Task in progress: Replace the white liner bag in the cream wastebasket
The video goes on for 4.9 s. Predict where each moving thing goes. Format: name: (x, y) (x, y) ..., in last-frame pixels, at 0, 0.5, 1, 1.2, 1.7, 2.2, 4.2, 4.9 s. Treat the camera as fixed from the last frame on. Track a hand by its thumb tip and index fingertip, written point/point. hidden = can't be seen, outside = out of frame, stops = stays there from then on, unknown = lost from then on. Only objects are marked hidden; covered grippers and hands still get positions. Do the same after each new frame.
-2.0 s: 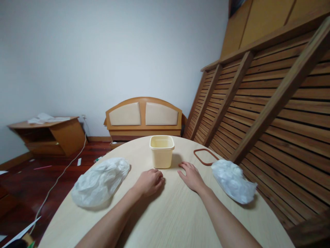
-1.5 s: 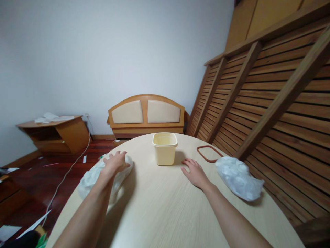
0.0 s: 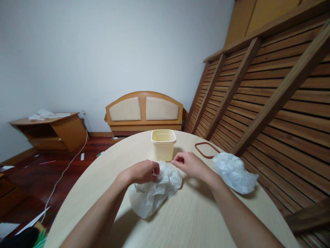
white plastic liner bag: (155, 188) (152, 191) (153, 190) (151, 190) (165, 194) (185, 192) (164, 172) (178, 157)
left hand: (156, 180)/(158, 177) (154, 176)/(157, 177) (155, 181)/(158, 175) (152, 187)/(158, 173) (160, 166)/(157, 169) (170, 164)/(171, 150) (139, 135)/(136, 136) (134, 139)/(136, 135)
right hand: (172, 162)/(174, 165) (170, 179)/(167, 181) (172, 181)/(169, 183) (166, 189)/(167, 184) (183, 165)/(182, 168) (189, 153)/(187, 155) unknown

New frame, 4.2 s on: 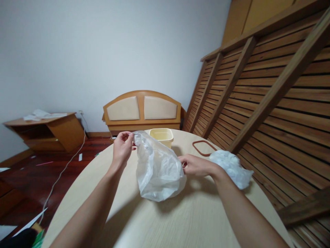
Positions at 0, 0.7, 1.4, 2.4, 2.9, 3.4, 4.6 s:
white plastic liner bag: (159, 168) (171, 152) (171, 154) (180, 160) (180, 163) (176, 162) (175, 155)
left hand: (135, 133)/(132, 135) (131, 137)/(133, 134) (142, 135)/(139, 131) (171, 163)/(179, 157) (171, 166)/(180, 156) (161, 166)/(168, 151) (144, 151)/(149, 143)

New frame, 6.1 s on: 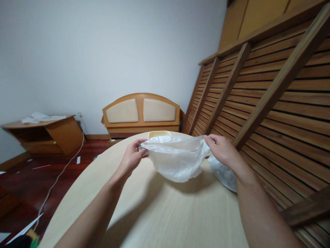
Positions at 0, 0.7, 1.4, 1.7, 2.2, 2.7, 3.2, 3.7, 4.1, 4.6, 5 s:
white plastic liner bag: (175, 158) (171, 167) (179, 163) (179, 163) (175, 171) (171, 169) (185, 177) (173, 170) (164, 159) (158, 157) (157, 160)
left hand: (152, 147)/(149, 142) (153, 149)/(150, 147) (163, 149)/(160, 152) (162, 149)/(156, 151) (173, 160)/(165, 154) (167, 157)/(161, 154) (171, 158)/(162, 140) (154, 144)/(151, 142) (141, 136)/(138, 137) (135, 134)/(131, 136) (140, 138)/(137, 139)
right hand: (204, 137)/(205, 146) (175, 168)/(172, 143) (184, 147)/(184, 146) (184, 148)/(184, 143) (167, 155)/(168, 150) (167, 178)/(165, 140) (169, 157)/(163, 147) (168, 182)/(170, 138) (180, 165)/(173, 156) (174, 159)/(170, 152) (169, 156)/(166, 147)

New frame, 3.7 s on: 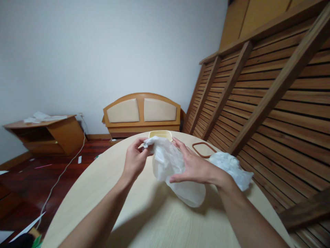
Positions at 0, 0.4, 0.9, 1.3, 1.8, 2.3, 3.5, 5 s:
white plastic liner bag: (174, 169) (165, 158) (159, 157) (158, 159) (164, 172) (175, 185) (159, 192) (152, 135)
cream wastebasket: (161, 136) (161, 136) (161, 136) (162, 136) (162, 139) (168, 145) (174, 159) (174, 159)
left hand: (155, 143)/(152, 142) (142, 136)/(139, 136) (136, 134)/(132, 135) (141, 138)/(138, 138) (151, 146)/(147, 147) (158, 153)/(155, 153) (141, 150)/(138, 152) (122, 126)/(117, 126)
right hand: (169, 182)/(171, 138) (181, 165)/(174, 155) (175, 159)/(171, 152) (170, 156)/(167, 147) (173, 149)/(169, 145) (180, 152)/(177, 153) unknown

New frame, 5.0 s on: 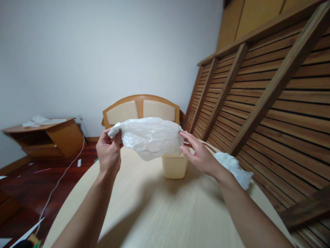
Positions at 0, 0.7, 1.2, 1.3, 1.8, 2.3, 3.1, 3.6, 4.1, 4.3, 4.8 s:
white plastic liner bag: (151, 138) (157, 143) (154, 145) (154, 145) (158, 144) (161, 146) (166, 148) (163, 150) (163, 151) (165, 152) (166, 157)
cream wastebasket: (174, 163) (174, 164) (167, 172) (167, 173) (167, 172) (167, 172) (167, 172) (167, 172) (167, 172) (167, 173) (167, 175)
left hand: (121, 129)/(117, 129) (139, 139)/(136, 131) (140, 138)/(138, 129) (141, 138)/(138, 128) (148, 143)/(144, 126) (155, 150)/(150, 132) (158, 157)/(156, 139) (161, 157)/(158, 143) (151, 151)/(154, 149) (154, 156)/(156, 156) (157, 157)/(157, 159)
right hand: (181, 147)/(177, 132) (179, 160)/(178, 156) (175, 170)/(178, 168) (172, 171)/(176, 163) (179, 155)/(174, 149) (176, 160)/(173, 151) (169, 159)/(173, 137) (170, 160)/(169, 157) (170, 163)/(168, 156) (168, 164)/(171, 141) (167, 171)/(166, 151)

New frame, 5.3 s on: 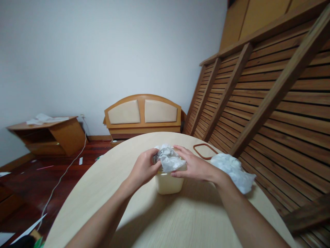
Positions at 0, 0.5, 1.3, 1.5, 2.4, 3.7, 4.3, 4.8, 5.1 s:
white plastic liner bag: (170, 159) (170, 160) (167, 159) (169, 160) (169, 156) (169, 165) (171, 168) (172, 169) (174, 169)
left hand: (160, 161)/(162, 160) (160, 162)/(165, 160) (164, 154)/(162, 152) (163, 150)/(159, 151) (152, 142)/(150, 140) (145, 144)/(139, 146) (148, 146)/(146, 144) (154, 162)/(152, 157) (148, 165)/(148, 160)
right hand: (171, 177)/(169, 150) (168, 175)/(165, 154) (179, 153)/(179, 154) (187, 154)/(186, 155) (185, 145)/(186, 153) (188, 142)/(188, 143) (190, 148)/(191, 152) (191, 155)/(190, 149) unknown

